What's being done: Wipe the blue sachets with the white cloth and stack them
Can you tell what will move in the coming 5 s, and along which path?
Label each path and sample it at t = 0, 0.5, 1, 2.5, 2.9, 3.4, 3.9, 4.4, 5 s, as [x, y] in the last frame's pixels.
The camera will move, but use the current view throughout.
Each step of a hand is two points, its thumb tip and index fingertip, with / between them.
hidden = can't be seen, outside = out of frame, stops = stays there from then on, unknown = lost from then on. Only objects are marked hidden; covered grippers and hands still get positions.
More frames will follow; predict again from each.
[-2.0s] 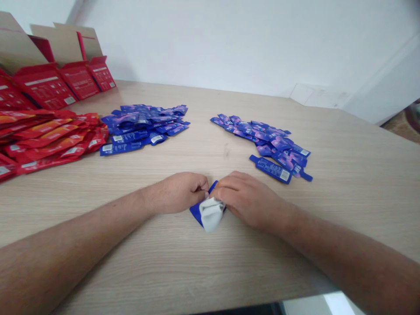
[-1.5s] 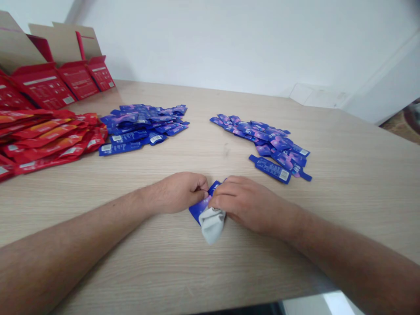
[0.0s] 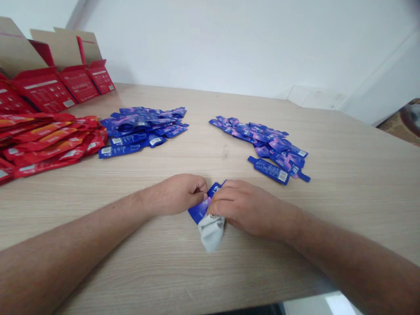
white cloth: [211, 231] [215, 218] [213, 206] [213, 205] [213, 203] [209, 215] [211, 238] [213, 219] [208, 219]
right hand: [220, 211]/[213, 211] [223, 207]/[215, 208] [223, 199]/[216, 199] [221, 203]/[215, 202] [221, 201]/[215, 200] [219, 205]/[214, 205] [220, 214]/[212, 215] [221, 207]/[214, 207] [220, 206]/[213, 206]

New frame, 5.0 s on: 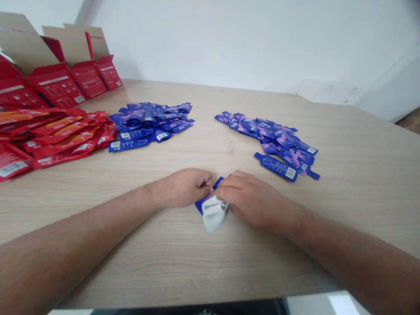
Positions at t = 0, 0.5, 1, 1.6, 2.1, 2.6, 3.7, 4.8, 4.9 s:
white cloth: [214, 213] [218, 228] [221, 201] [215, 223] [220, 219] [229, 177] [222, 190] [213, 237] [218, 219]
left hand: [211, 191]/[210, 196] [211, 191]/[210, 196] [210, 190]/[210, 195] [210, 190]/[210, 195] [211, 191]/[210, 195] [208, 182]/[206, 185] [212, 200]/[203, 191] [211, 190]/[209, 197] [211, 190]/[209, 197]
right hand: [226, 201]/[219, 200] [227, 209]/[220, 210] [229, 199]/[223, 198] [227, 206]/[220, 206] [228, 203]/[222, 205] [240, 179]/[235, 177] [234, 187]/[226, 184] [224, 209]/[215, 209] [226, 205]/[217, 206]

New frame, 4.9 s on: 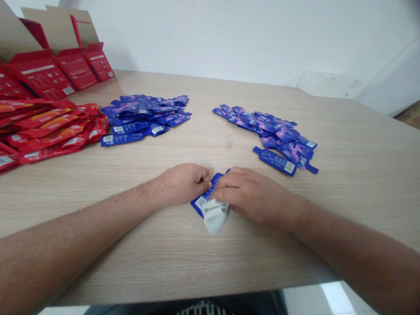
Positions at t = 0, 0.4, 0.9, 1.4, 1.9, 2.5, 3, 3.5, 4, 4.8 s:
white cloth: [215, 214] [216, 214] [218, 191] [211, 215] [215, 224] [214, 205] [214, 228] [220, 202] [215, 200] [213, 209]
right hand: [224, 200]/[214, 201] [222, 201]/[214, 201] [225, 190]/[218, 189] [223, 200]/[216, 199] [223, 204]/[216, 206] [225, 195]/[219, 196] [224, 206]/[217, 207] [228, 198]/[223, 200] [226, 194]/[222, 194] [226, 198]/[221, 199]

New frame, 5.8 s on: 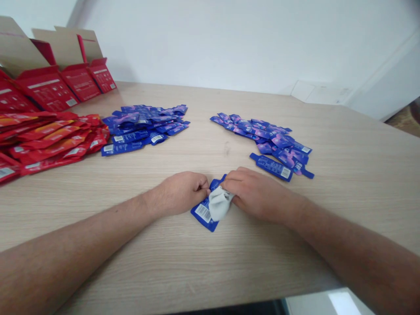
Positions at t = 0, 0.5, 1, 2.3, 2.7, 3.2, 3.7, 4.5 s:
white cloth: [220, 203] [213, 210] [213, 231] [220, 203] [219, 213] [218, 205] [217, 205] [212, 203]
blue sachet: [209, 204] [204, 207] [208, 202] [209, 205] [204, 190] [107, 122] hidden hidden
left hand: [206, 192]/[203, 199] [205, 192]/[203, 199] [207, 192]/[203, 199] [206, 192]/[203, 199] [200, 180]/[195, 186] [101, 118]/[92, 127] unknown
right hand: [228, 201]/[224, 202] [225, 203]/[221, 204] [226, 210]/[221, 213] [229, 199]/[225, 200] [229, 207]/[224, 209] [229, 199]/[223, 200] [230, 199]/[222, 200] [226, 198]/[219, 196]

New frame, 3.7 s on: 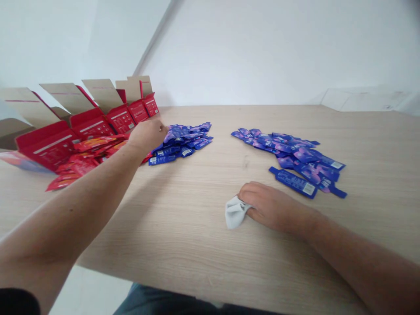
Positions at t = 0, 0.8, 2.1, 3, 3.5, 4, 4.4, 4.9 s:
white cloth: [236, 212] [231, 209] [241, 211] [238, 212] [238, 213] [240, 209] [228, 216] [237, 200]
blue sachet: [295, 183] [297, 180] [232, 203] [231, 202] [231, 201] [229, 204] [224, 206] [230, 209]
right hand: [247, 208]/[240, 208] [244, 207]/[237, 204] [254, 211]/[250, 211] [249, 214]/[242, 211] [250, 214]/[246, 213] [253, 209]/[248, 207] [240, 207]/[236, 207] [248, 199]/[244, 197]

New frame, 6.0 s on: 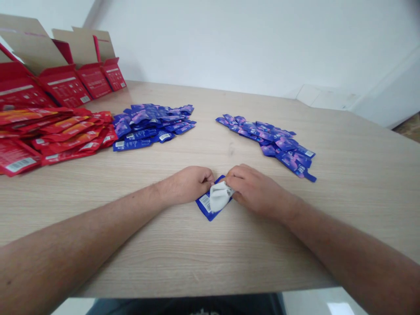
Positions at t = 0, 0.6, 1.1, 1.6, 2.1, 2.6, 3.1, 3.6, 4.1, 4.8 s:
white cloth: [220, 196] [210, 214] [221, 200] [216, 191] [204, 226] [219, 199] [213, 197] [214, 221] [224, 196] [221, 207]
right hand: [228, 193]/[222, 191] [223, 199]/[219, 200] [230, 195]/[225, 194] [225, 193]/[221, 191] [218, 205]/[211, 203] [224, 198]/[219, 196] [225, 196]/[220, 194] [228, 201]/[220, 202] [231, 196]/[225, 195] [231, 200]/[226, 201]

